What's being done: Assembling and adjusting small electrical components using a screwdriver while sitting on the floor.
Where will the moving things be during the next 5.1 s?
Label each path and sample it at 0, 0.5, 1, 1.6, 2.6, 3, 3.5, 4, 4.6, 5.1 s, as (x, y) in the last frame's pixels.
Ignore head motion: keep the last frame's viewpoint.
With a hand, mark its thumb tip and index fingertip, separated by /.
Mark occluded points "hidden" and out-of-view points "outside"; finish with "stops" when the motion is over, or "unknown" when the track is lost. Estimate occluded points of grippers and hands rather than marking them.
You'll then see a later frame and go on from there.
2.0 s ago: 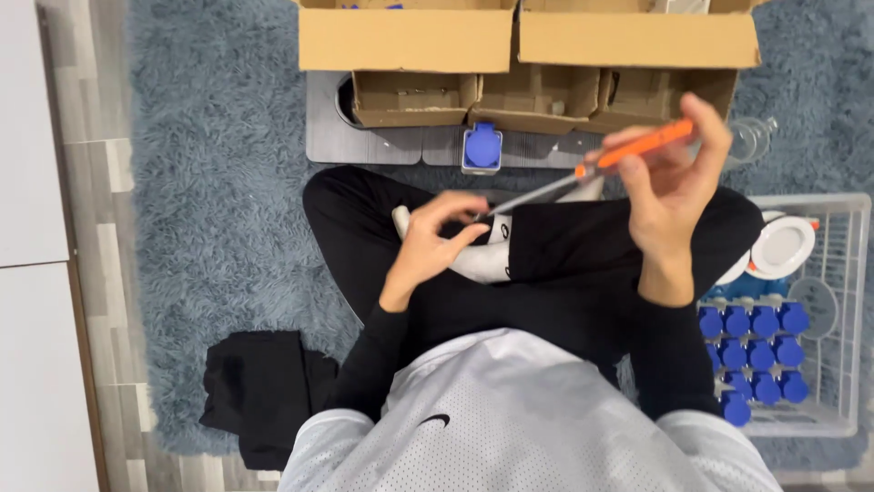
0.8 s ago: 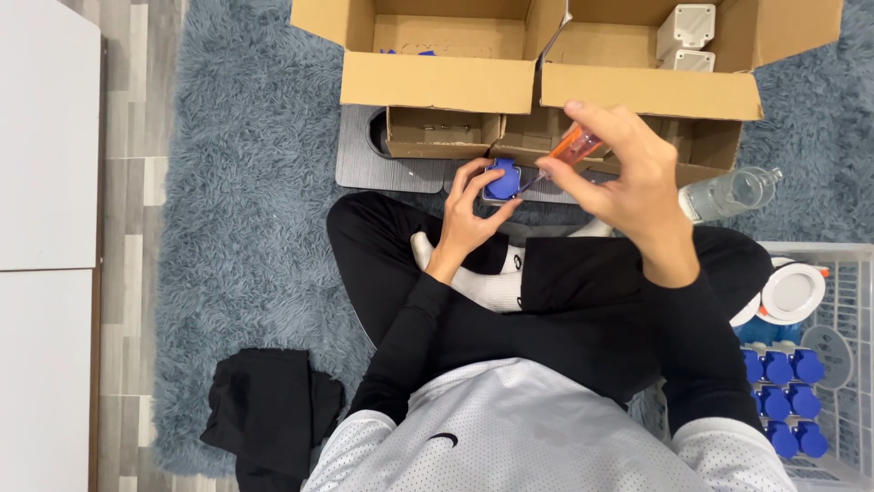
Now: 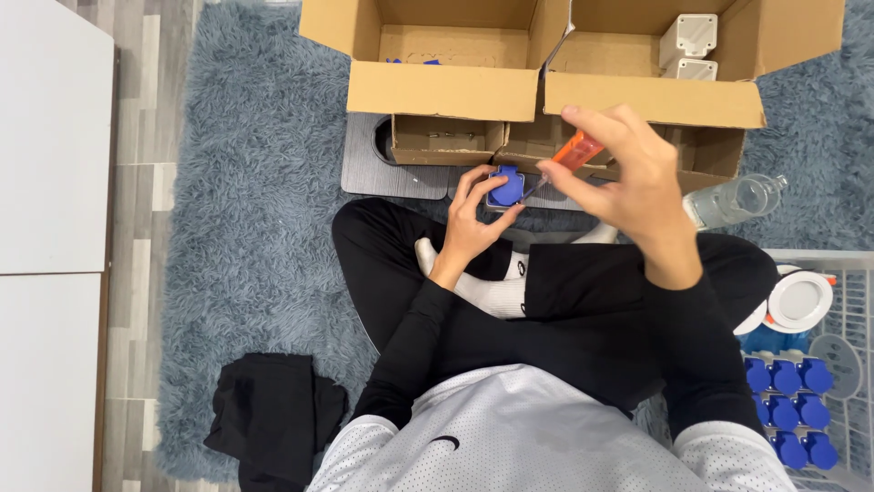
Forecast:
orange-handled screwdriver: (568, 157) (561, 166) (566, 169) (563, 166) (556, 170) (561, 171) (561, 171) (561, 172) (530, 134) (524, 141)
right hand: (545, 166)/(564, 115) (564, 176)/(552, 120) (541, 163)/(559, 118) (532, 164)/(558, 121) (547, 181)/(538, 132) (532, 170)/(542, 132) (555, 181)/(548, 135) (545, 161)/(573, 122) (532, 132)/(562, 113) (520, 140)/(545, 121)

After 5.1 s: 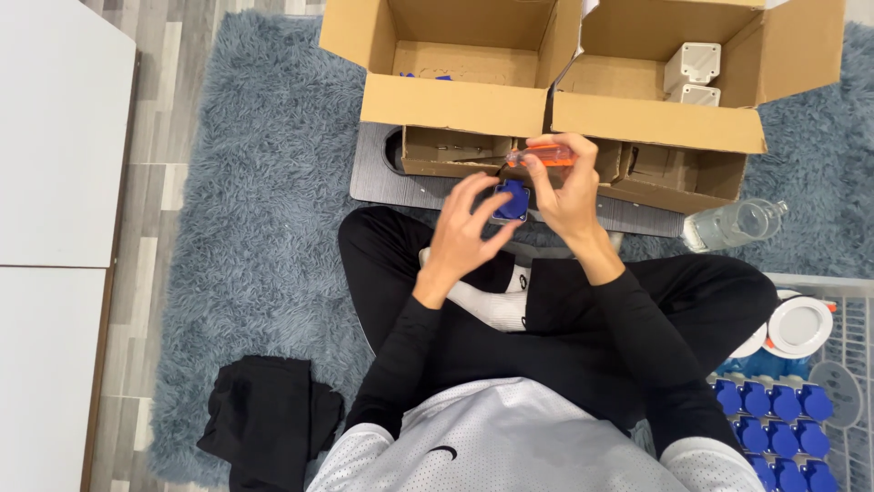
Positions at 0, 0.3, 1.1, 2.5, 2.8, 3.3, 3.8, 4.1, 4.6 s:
orange-handled screwdriver: (533, 157) (572, 161) (607, 200) (438, 221) (429, 205) (433, 196) (442, 186) (456, 183) (477, 184)
left hand: (517, 218)/(509, 193) (461, 167)/(451, 148) (468, 200)/(474, 195) (440, 227)/(403, 200) (431, 214)/(392, 188) (437, 203)/(394, 170) (444, 192)/(408, 163) (463, 185)/(429, 155) (485, 191)/(467, 160)
right hand: (529, 156)/(554, 138) (588, 156)/(619, 144) (646, 193)/(672, 180) outside outside unknown

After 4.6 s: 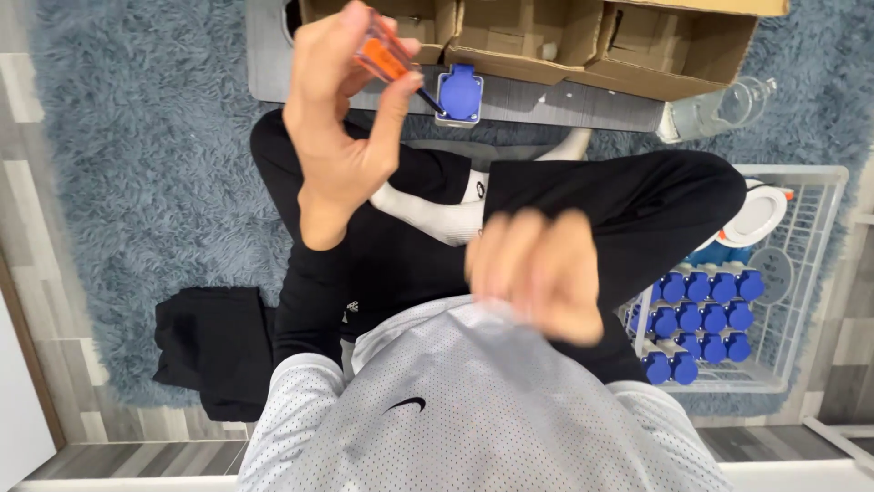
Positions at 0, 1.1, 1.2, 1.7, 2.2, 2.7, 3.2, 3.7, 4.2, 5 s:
orange-handled screwdriver: (389, 61) (418, 52) (419, 56) (420, 58) (423, 63) (426, 68) (434, 77) (429, 74) (424, 65) (428, 82)
left hand: (406, 72)/(360, 16) (452, 72)/outside (446, 69)/outside (455, 71)/outside (456, 79)/(440, 1) (455, 77)/(443, 2) (455, 83)/(454, 16) (458, 84)/(449, 15) (444, 80)/(442, 12) (447, 96)/(448, 23)
right hand: (522, 305)/(539, 293) (433, 121)/(446, 92) stops

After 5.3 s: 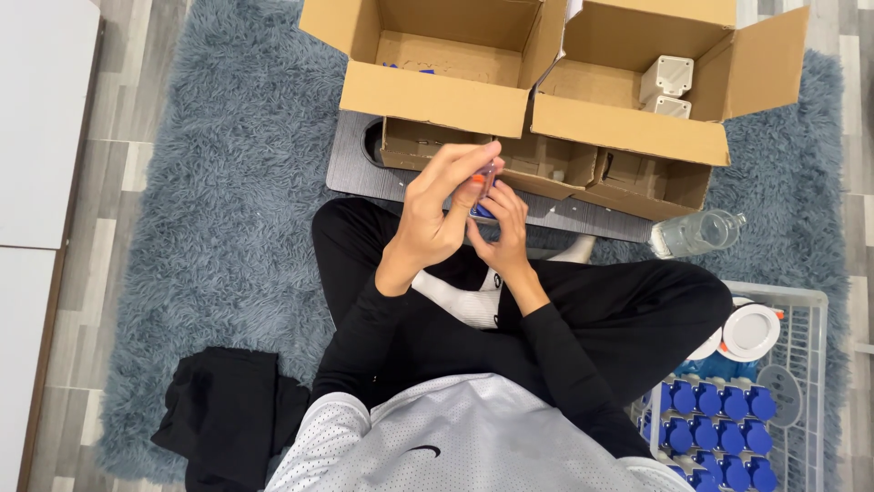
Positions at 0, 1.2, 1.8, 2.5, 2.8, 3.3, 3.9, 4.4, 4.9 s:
orange-handled screwdriver: (482, 179) (480, 183) (483, 184) (480, 181) (484, 178) (373, 150) (409, 141) (364, 157) (365, 209)
small metal screw: hidden hidden hidden hidden hidden hidden hidden (461, 133) (499, 198)
left hand: (483, 184)/(499, 148) (497, 193)/(496, 150) (490, 192)/(499, 157) (492, 195)/(498, 151) (496, 193)/(501, 145) (394, 155)/(323, 125) (425, 140)/(386, 119) (379, 154)/(297, 153) (370, 208)/(282, 201)
right hand: (466, 217)/(481, 196) (467, 218)/(483, 198) (467, 217)/(482, 197) (466, 217)/(482, 199) (467, 217)/(483, 197) (465, 215)/(477, 196) (465, 214)/(478, 195) (466, 215)/(478, 194) (512, 209)/(501, 183)

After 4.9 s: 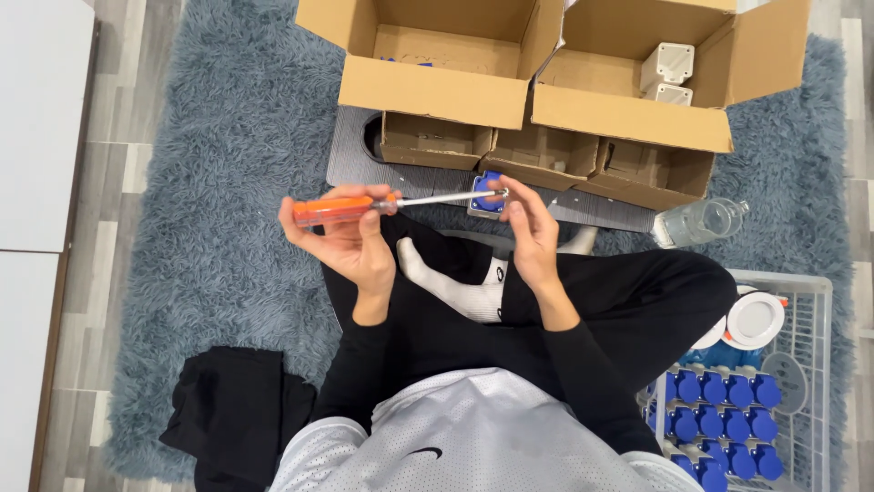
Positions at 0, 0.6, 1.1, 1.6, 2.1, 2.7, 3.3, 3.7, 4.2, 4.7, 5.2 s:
orange-handled screwdriver: (366, 206) (368, 215) (327, 210) (304, 207) (343, 211) (346, 212) (361, 202) (327, 191) (366, 159) (410, 137) (462, 133)
small metal screw: (500, 193) (502, 204) (469, 184) (441, 173) (477, 196) (482, 202) (489, 207) (462, 186) (460, 180) (463, 181) hidden
left hand: (372, 205)/(283, 200) (376, 212)/(289, 204) (335, 209)/(244, 212) (302, 206)/(218, 219) (342, 210)/(254, 211) (346, 209)/(260, 206) (364, 198)/(279, 190) (336, 185)/(240, 181) (391, 163)/(302, 127) (435, 143)/(381, 95) (481, 147)/(461, 89)
right hand: (513, 204)/(502, 177) (509, 205)/(502, 192) (493, 176)/(492, 164) (469, 143)/(464, 136) (486, 189)/(483, 176) (486, 205)/(485, 190) (491, 211)/(492, 205) (476, 204)/(482, 182) (467, 206)/(473, 208) (472, 211)/(486, 222) (474, 211)/(487, 223)

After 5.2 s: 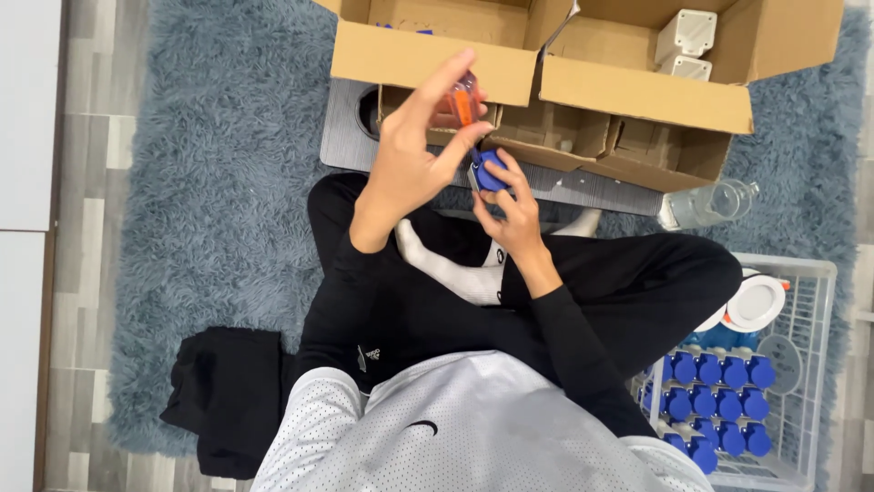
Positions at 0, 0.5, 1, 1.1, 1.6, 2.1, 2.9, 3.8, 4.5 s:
orange-handled screwdriver: (466, 109) (480, 103) (485, 112) (483, 117) (490, 120) (490, 119) (494, 111) (496, 112) (497, 121)
left hand: (486, 124)/(466, 60) (487, 104)/(489, 62) (487, 110)/(496, 72) (478, 110)/(497, 71) (482, 113)/(507, 77) (481, 112)/(506, 75) (495, 116)/(510, 78) (490, 118)/(506, 77) (514, 128)/(513, 81)

